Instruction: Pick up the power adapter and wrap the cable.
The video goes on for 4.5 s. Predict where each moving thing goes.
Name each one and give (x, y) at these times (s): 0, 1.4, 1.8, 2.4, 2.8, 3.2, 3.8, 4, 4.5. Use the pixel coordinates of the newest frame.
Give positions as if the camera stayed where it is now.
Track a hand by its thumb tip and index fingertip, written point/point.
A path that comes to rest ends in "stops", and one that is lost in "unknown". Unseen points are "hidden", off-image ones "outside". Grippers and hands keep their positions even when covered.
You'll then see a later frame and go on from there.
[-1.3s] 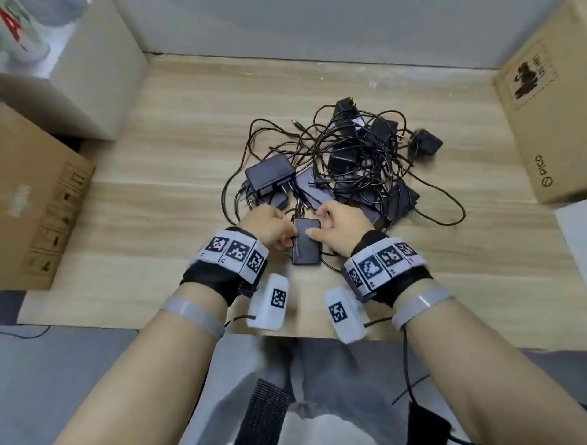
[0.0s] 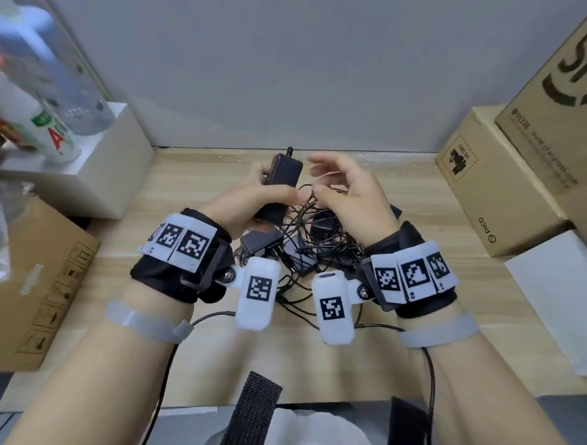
black power adapter with cable: (280, 186) (301, 199) (296, 240) (294, 169) (294, 196) (299, 230) (298, 171) (299, 178) (307, 231)
left hand: (305, 198)/(295, 172) (308, 217)/(299, 199) (291, 259)/(296, 224) (304, 180)/(292, 160) (295, 215)/(286, 188) (296, 251)/(301, 214) (305, 188)/(292, 161) (313, 197)/(290, 167) (303, 250)/(306, 218)
right hand: (317, 187)/(308, 153) (291, 234)/(299, 247) (315, 193)/(324, 190) (306, 210)/(293, 216) (285, 229)/(284, 231) (311, 200)/(312, 200) (313, 217)/(298, 219) (302, 220)/(304, 232) (309, 209)/(317, 203)

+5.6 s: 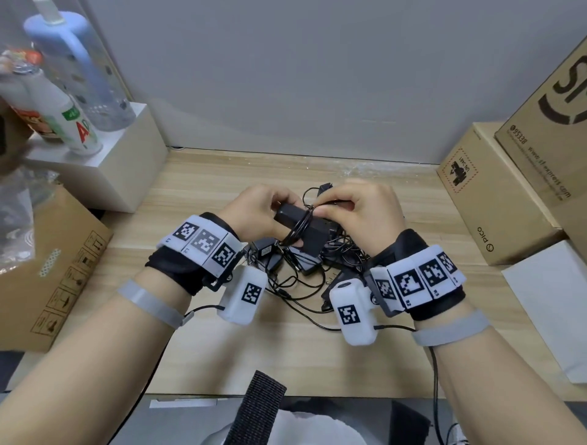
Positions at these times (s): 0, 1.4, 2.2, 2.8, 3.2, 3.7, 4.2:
black power adapter with cable: (305, 227) (298, 190) (306, 193) (295, 205) (294, 213) (302, 221) (304, 249)
left hand: (302, 243)/(304, 214) (307, 195)/(300, 157) (299, 204)/(303, 165) (307, 221)/(302, 190) (300, 224)/(306, 205) (307, 217)/(319, 222) (309, 254)/(308, 236)
right hand: (311, 206)/(310, 203) (310, 202)/(309, 186) (316, 197)/(313, 193) (305, 206)/(299, 187) (310, 208)/(303, 192) (305, 192)/(305, 178) (315, 221)/(314, 201)

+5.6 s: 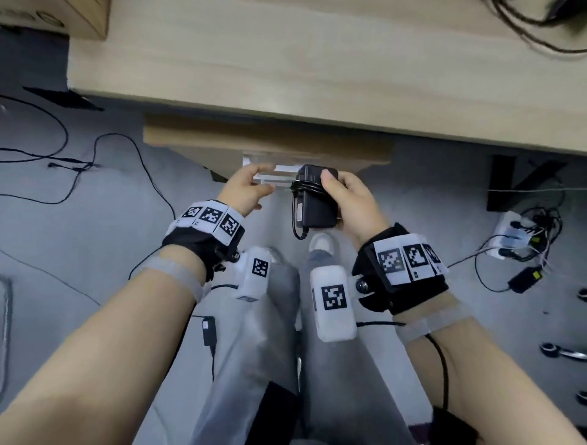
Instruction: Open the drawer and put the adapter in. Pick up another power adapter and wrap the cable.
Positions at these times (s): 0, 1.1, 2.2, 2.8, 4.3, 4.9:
black power adapter with cable: (316, 196) (280, 225) (221, 261) hidden hidden hidden
wood-front drawer with gray interior: (268, 162) (274, 209) (268, 231) (268, 231) hidden hidden
left hand: (275, 183)/(277, 167) (214, 236)/(198, 195) (200, 289)/(180, 248) (227, 261)/(216, 238) outside unknown
right hand: (319, 171)/(319, 177) (271, 205)/(276, 206) (225, 259)/(228, 250) (257, 239)/(248, 235) outside unknown

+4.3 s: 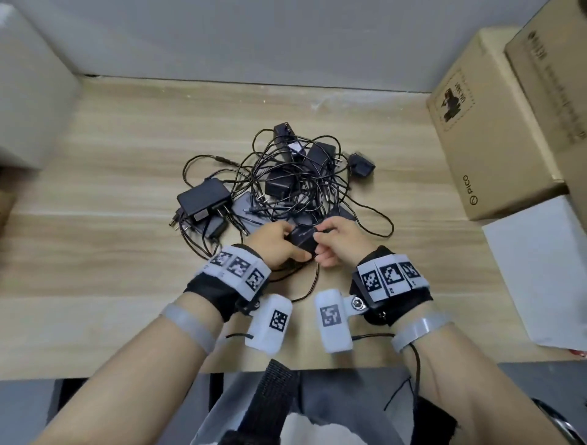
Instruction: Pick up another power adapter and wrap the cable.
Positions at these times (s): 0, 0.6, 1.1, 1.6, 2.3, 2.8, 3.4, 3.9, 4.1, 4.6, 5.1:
black power adapter with white label and cable: (304, 239) (326, 79) (327, 91) (319, 66) (343, 46) outside (292, 53) outside outside (279, 21) outside
left hand: (309, 253)/(300, 239) (343, 62)/(327, 57) (348, 90)/(326, 76) (308, 44)/(341, 71) (336, 11)/(362, 58) outside (279, 34)/(319, 76) outside/(335, 18) outside/(340, 9) outside/(314, 34) outside
right hand: (313, 231)/(313, 226) (341, 107)/(334, 92) (362, 56)/(345, 73) (365, 86)/(348, 99) outside (300, 163)/(300, 135) (394, 9)/(383, 23) (310, 168)/(294, 147) (291, 167)/(280, 140) (389, 10)/(379, 15) (332, 134)/(316, 88)

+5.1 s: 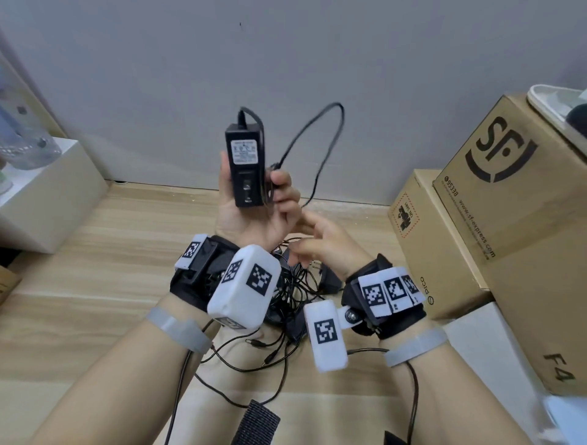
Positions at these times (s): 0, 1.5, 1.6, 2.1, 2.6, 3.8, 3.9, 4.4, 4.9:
black power adapter with white label and cable: (246, 165) (295, 198) (294, 190) (301, 206) (303, 245) (291, 226) (300, 241) (307, 207) (298, 203)
left hand: (245, 147)/(290, 171) (294, 190)/(308, 205) (298, 187)/(310, 200) (308, 217)/(297, 206) (300, 257)/(301, 236) (298, 243)/(288, 220) (302, 254)/(293, 229) (308, 221)/(307, 194) (303, 214)/(286, 195)
right hand: (289, 246)/(278, 215) (328, 200)/(326, 165) (316, 209)/(305, 181) (296, 235)/(285, 250) (301, 226)/(301, 222) (292, 240)/(298, 237) (299, 233)/(306, 229) (315, 222)/(312, 239) (290, 240)/(288, 250)

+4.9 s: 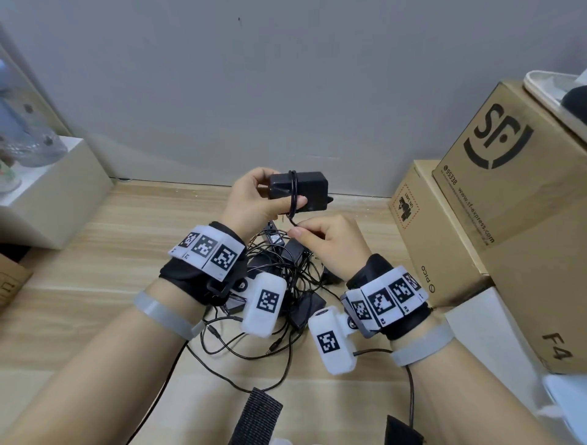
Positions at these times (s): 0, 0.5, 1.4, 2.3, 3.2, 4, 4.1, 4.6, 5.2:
black power adapter with white label and cable: (299, 191) (304, 234) (301, 206) (305, 194) (289, 199) (294, 199) (299, 202) (297, 209) (293, 223)
left hand: (305, 202)/(288, 184) (303, 250)/(300, 221) (306, 217)/(288, 196) (315, 206)/(305, 186) (293, 204)/(278, 189) (291, 205)/(296, 175) (295, 209)/(300, 176) (299, 221)/(296, 186) (303, 232)/(295, 209)
right hand: (292, 227)/(290, 237) (307, 211)/(311, 208) (290, 237)/(289, 248) (301, 226)/(305, 244) (305, 220)/(301, 212) (309, 201)/(306, 195) (309, 203)/(302, 198) (294, 211)/(304, 192) (299, 211)/(296, 202)

